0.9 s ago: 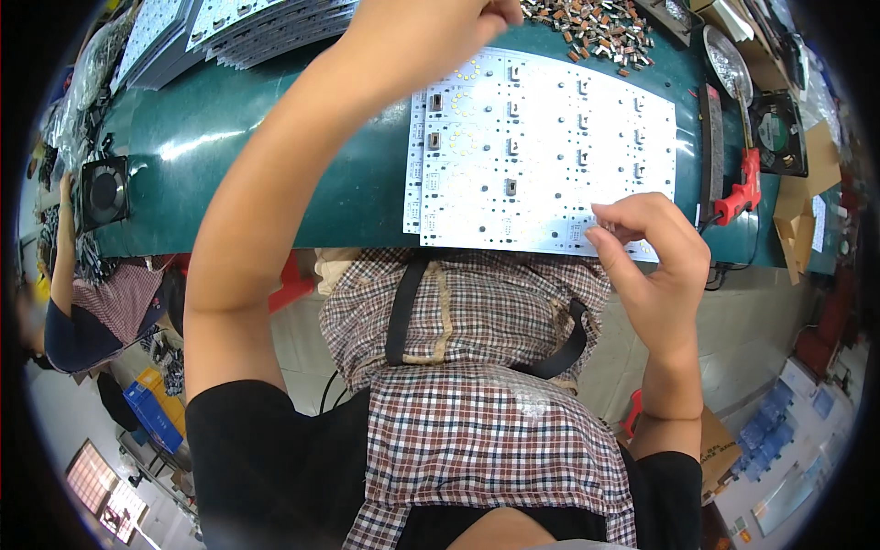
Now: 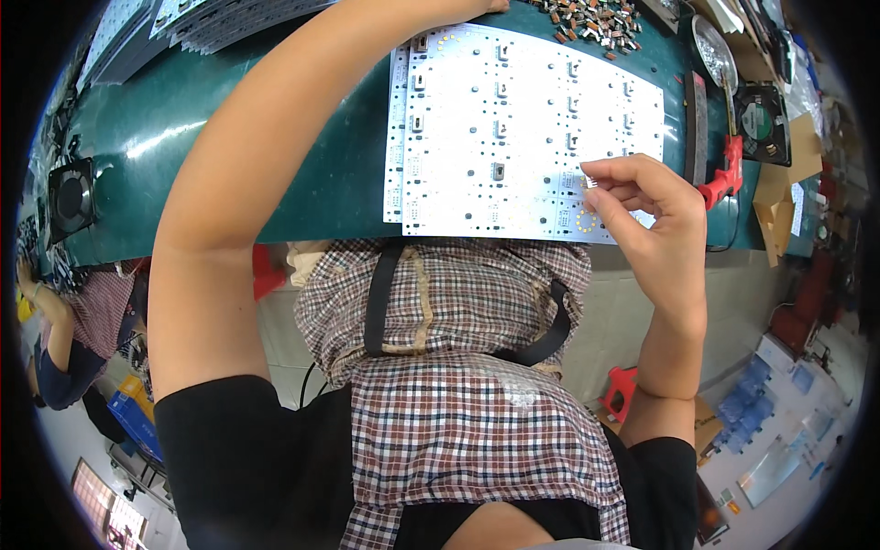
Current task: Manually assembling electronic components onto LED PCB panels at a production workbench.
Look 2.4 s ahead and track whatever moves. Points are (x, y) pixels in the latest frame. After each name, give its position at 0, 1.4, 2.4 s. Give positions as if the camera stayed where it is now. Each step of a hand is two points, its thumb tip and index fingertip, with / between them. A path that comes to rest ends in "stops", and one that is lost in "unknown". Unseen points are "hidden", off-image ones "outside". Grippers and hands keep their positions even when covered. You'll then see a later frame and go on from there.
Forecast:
left hand: (498, 7)/outside outside (454, 9)/(461, 4)

